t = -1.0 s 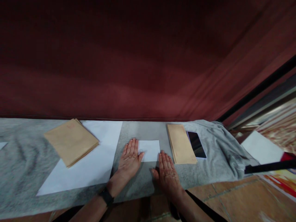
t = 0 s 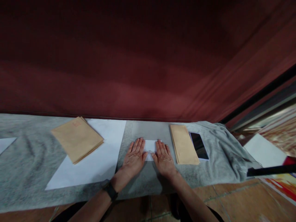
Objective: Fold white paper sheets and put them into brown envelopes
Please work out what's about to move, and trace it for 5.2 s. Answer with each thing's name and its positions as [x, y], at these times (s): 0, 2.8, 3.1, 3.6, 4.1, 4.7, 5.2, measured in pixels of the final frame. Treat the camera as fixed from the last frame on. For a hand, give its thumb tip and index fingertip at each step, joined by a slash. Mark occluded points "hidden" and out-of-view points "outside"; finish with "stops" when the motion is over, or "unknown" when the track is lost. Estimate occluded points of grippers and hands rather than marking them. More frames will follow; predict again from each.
left hand: [145, 153]/[145, 142] [139, 148]/[142, 133] [139, 150]/[146, 141] [161, 172]/[160, 155] [159, 172]/[162, 156] [154, 167]/[155, 153] [150, 159]/[147, 146]

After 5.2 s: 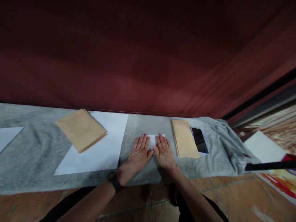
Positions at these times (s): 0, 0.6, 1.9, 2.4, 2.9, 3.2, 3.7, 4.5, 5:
left hand: [152, 151]/[149, 139] [152, 154]/[146, 137] [149, 156]/[143, 141] [151, 160]/[153, 146] [151, 164]/[149, 148] [149, 162]/[144, 145] [153, 151]/[157, 140] [147, 145]/[145, 135] [145, 144]/[141, 134]
right hand: [155, 147]/[157, 137] [158, 146]/[163, 136] [157, 156]/[164, 143] [153, 159]/[156, 145] [156, 162]/[162, 147] [159, 161]/[165, 146] [153, 148]/[155, 138] [157, 145]/[163, 135] [158, 144]/[164, 135]

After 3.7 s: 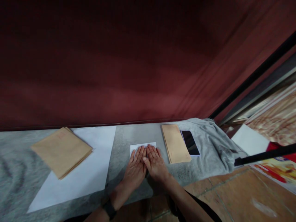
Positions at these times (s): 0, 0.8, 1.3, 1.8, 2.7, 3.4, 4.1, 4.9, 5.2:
left hand: [145, 163]/[148, 150] [138, 157]/[135, 146] [136, 156]/[131, 145] [141, 161]/[144, 148] [137, 159]/[134, 147] [129, 165]/[138, 157] [131, 145]/[131, 148] [137, 153]/[136, 144] [142, 162]/[145, 149]
right hand: [144, 159]/[145, 148] [148, 155]/[154, 143] [149, 154]/[155, 143] [142, 159]/[143, 148] [149, 155]/[153, 144] [158, 151]/[154, 144] [153, 150]/[151, 153] [156, 151]/[156, 149] [141, 160]/[142, 148]

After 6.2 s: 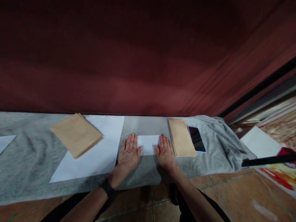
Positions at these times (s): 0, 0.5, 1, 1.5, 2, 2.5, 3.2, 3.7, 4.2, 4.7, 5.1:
left hand: [139, 147]/[136, 137] [146, 163]/[148, 149] [145, 164]/[140, 149] [145, 159]/[145, 146] [149, 150]/[152, 141] [146, 147]/[144, 137] [144, 146]/[136, 136] [151, 162]/[150, 147] [151, 175]/[152, 155] [154, 178]/[152, 158] [154, 178]/[152, 157]
right hand: [156, 146]/[161, 137] [145, 168]/[148, 151] [151, 167]/[159, 151] [153, 163]/[160, 150] [151, 147]/[150, 139] [152, 145]/[155, 136] [155, 145]/[160, 136] [155, 146]/[160, 136] [155, 145]/[159, 136] [142, 152]/[138, 145] [145, 146]/[143, 138]

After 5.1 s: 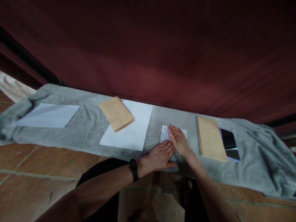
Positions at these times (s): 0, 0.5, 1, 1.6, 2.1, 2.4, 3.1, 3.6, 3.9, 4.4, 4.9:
folded white paper sheet: [174, 137] [175, 136] [180, 135] [185, 135] [187, 133] [186, 133] [185, 134] [181, 134] stops
left hand: [177, 166]/[176, 148] [175, 164]/[177, 148] [173, 148]/[172, 134] [169, 134]/[168, 123] [170, 139]/[171, 129] [168, 138]/[166, 126] [168, 137]/[167, 126] [168, 137]/[164, 125] [166, 135]/[162, 125] [169, 140]/[169, 129] [166, 138]/[164, 126]
right hand: [170, 135]/[168, 128] [172, 143]/[170, 133] [176, 144]/[181, 134] [179, 144]/[187, 135] [175, 145]/[180, 135] [176, 146]/[184, 135] [178, 142]/[182, 132] [175, 141]/[181, 131] [176, 139]/[184, 131] [173, 139]/[176, 130] [175, 140]/[182, 131]

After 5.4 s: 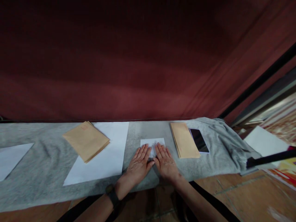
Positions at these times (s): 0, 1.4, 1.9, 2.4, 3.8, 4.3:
brown envelope: [86, 141] hidden [143, 136] hidden [149, 146] [154, 155]
right hand: [156, 158]/[157, 147] [155, 154]/[157, 146] [157, 147]/[154, 145] unknown

